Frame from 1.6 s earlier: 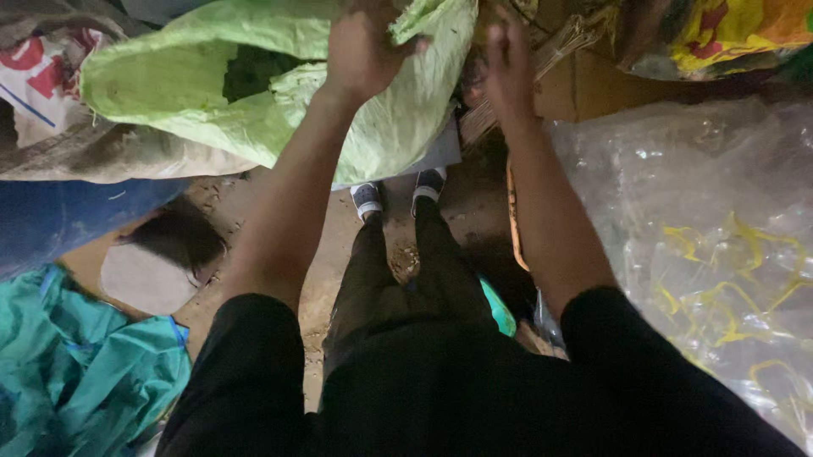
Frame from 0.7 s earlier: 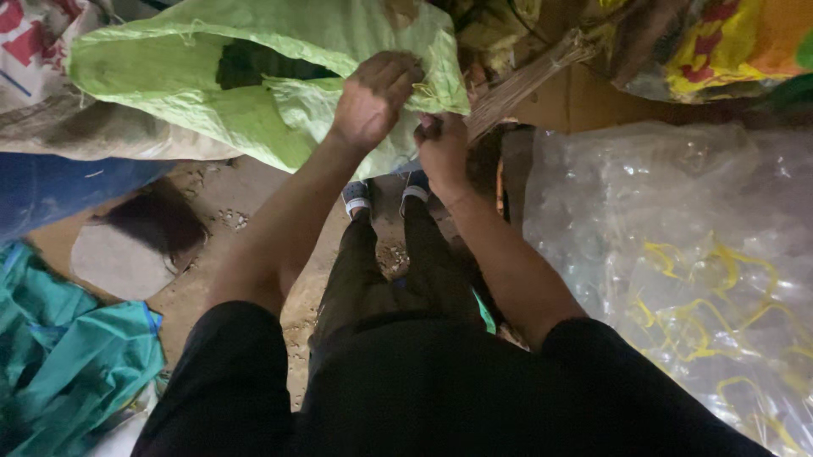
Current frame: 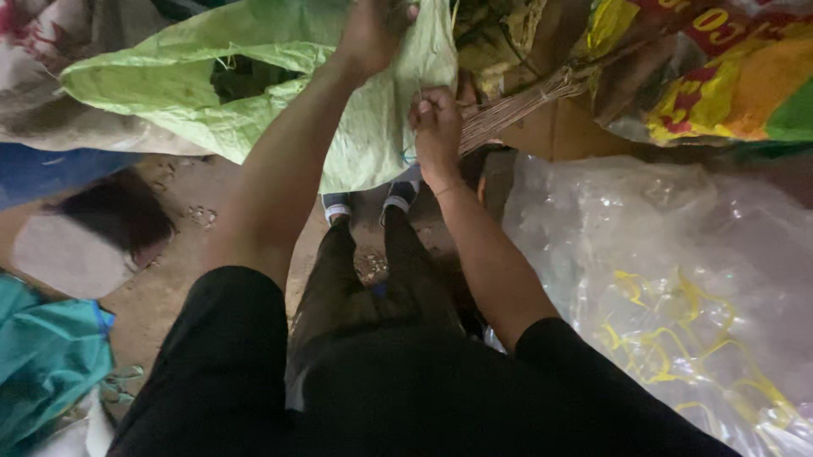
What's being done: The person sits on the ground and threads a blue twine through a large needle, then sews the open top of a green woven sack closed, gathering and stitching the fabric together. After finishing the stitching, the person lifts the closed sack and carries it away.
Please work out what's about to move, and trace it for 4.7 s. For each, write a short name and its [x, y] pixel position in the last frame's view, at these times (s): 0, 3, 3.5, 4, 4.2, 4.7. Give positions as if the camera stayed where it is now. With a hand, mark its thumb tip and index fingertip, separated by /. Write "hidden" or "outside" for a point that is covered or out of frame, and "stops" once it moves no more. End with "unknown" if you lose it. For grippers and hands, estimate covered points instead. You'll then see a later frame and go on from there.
large metal needle: [420, 86] hidden hidden hidden hidden outside
blue twine: [412, 152] [302, 63] [346, 59] [408, 54] [413, 37] [430, 72]
right hand: [423, 102]/[419, 105] outside unknown

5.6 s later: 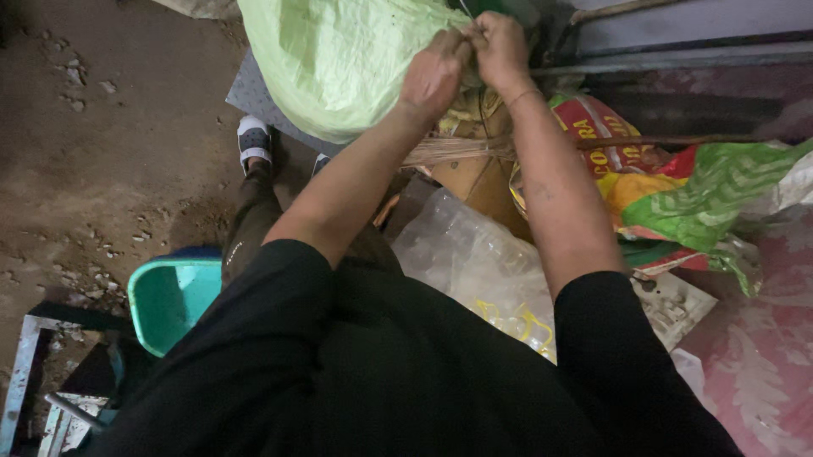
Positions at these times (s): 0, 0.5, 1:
green woven sack: [340, 61] [348, 78] [345, 75]
blue twine: [481, 104] [451, 99] [467, 93]
left hand: [458, 62]/[466, 49] [458, 49]/[464, 53] [437, 34]/[437, 45]
right hand: [456, 18]/[468, 25] [456, 57]/[465, 50] [474, 45]/[471, 51]

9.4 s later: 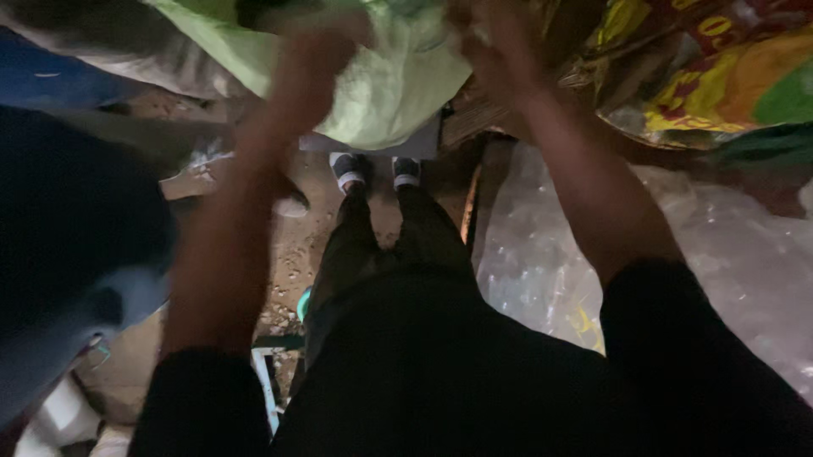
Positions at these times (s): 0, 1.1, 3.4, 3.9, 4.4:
green woven sack: [362, 66] [351, 80] [346, 68] [355, 66] [363, 64]
large metal needle: hidden [389, 88] hidden hidden [246, 46]
blue twine: hidden [438, 86] hidden hidden [283, 69]
left hand: [335, 52]/[341, 48] [364, 52]/[375, 30] [378, 64]/[381, 53] unknown

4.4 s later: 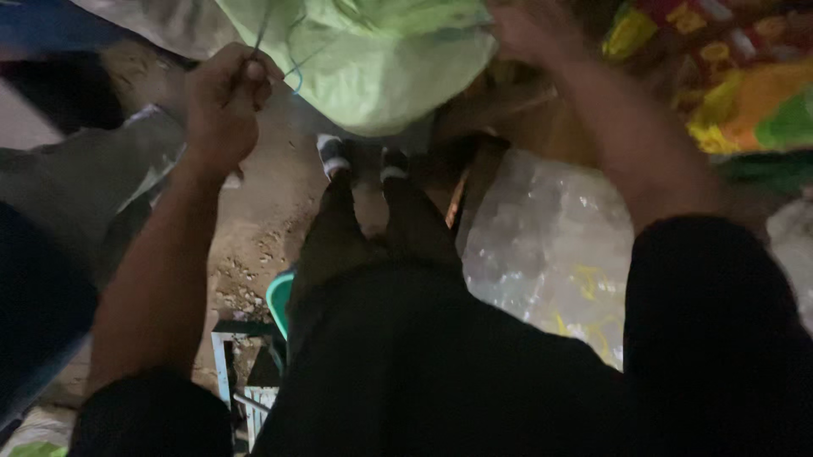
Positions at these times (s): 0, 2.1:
large metal needle: [263, 28] [375, 77]
left hand: [254, 65]/[269, 82] [354, 22]/[363, 7]
right hand: [475, 27]/[485, 8] [369, 101]/[353, 99]

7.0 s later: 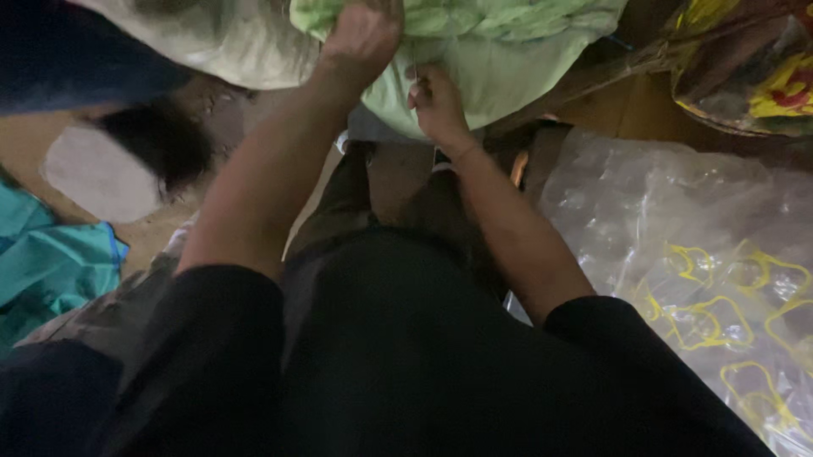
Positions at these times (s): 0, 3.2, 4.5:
right hand: [415, 77]/[407, 75] [458, 34]/[448, 42] [460, 132]/[462, 132]

